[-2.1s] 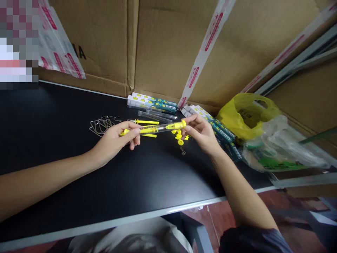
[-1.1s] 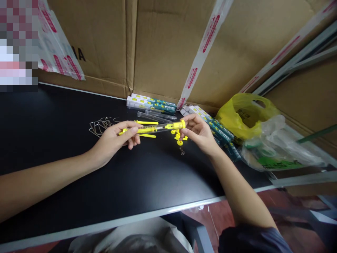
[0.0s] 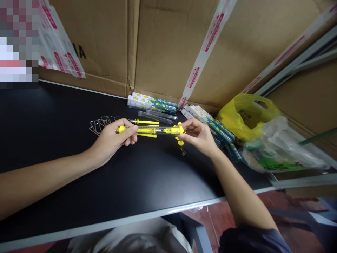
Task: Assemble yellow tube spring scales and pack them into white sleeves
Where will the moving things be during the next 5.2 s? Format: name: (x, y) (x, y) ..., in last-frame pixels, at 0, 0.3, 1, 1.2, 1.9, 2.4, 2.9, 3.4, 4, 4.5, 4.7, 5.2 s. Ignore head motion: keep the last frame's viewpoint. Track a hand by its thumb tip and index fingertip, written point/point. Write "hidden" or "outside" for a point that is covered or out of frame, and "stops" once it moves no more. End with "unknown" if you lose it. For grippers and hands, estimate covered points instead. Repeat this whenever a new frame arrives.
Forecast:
right hand: (179, 137)/(181, 129) (182, 129)/(183, 136) (184, 125)/(181, 125) (181, 129)/(180, 128) (178, 135)/(180, 127) (180, 133)/(181, 127) (179, 133)/(181, 128) (190, 130)/(188, 129) (189, 129)/(188, 126) (175, 133)/(176, 131) (175, 132)/(175, 130) (175, 133)/(175, 134)

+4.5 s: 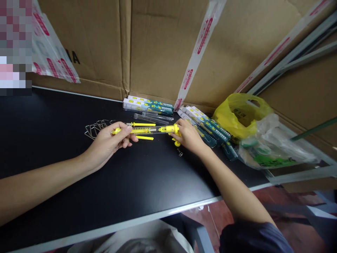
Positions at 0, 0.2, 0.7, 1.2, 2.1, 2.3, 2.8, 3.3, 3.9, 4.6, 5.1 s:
right hand: (171, 134)/(172, 132) (172, 133)/(171, 131) (171, 134)/(171, 135) (181, 130)/(183, 125) (179, 131)/(180, 129) (180, 128)/(180, 132) (180, 127)/(181, 138) (179, 129)/(180, 134) (179, 129)/(180, 132) (180, 127)/(181, 139) (179, 128)/(180, 141)

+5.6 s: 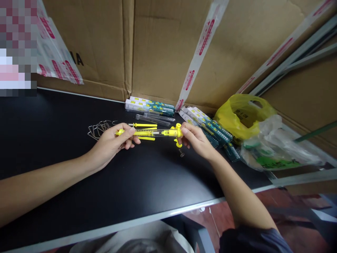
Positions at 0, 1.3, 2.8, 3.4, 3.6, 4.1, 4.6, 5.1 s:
left hand: (138, 129)/(134, 137) (138, 129)/(134, 136) (124, 123)/(139, 122) (123, 122)/(139, 123) (123, 122)/(139, 123) (131, 129)/(139, 126) (132, 128)/(138, 125) (118, 121)/(138, 125)
right hand: (181, 129)/(182, 140) (176, 139)/(179, 130) (178, 135)/(181, 128) (177, 136)/(180, 129) (177, 136)/(179, 130) (176, 135)/(178, 129) (175, 137)/(177, 129) (174, 138)/(176, 130)

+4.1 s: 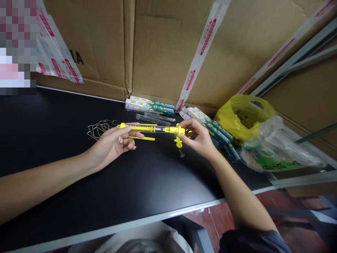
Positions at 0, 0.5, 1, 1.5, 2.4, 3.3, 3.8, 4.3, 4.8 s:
left hand: (132, 129)/(139, 125) (132, 127)/(139, 125) (118, 120)/(138, 124) (123, 118)/(140, 119) (123, 117)/(138, 117) stops

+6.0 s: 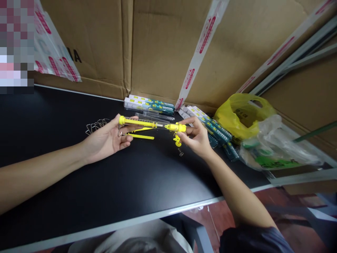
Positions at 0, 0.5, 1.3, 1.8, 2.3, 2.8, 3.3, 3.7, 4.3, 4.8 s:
left hand: (123, 116)/(138, 117) (121, 116)/(137, 118) (130, 122)/(138, 122) (134, 125)/(137, 125) (131, 121)/(136, 126) (137, 129)/(139, 126) (135, 127)/(139, 124) (135, 126)/(137, 126) (134, 126)/(135, 127) (134, 128)/(132, 129)
right hand: (177, 134)/(180, 127) (176, 134)/(180, 128) (177, 132)/(180, 126) (175, 133)/(179, 126) (174, 136)/(178, 127) (176, 132)/(180, 127) (182, 125)/(179, 126) (174, 135)/(177, 128) stops

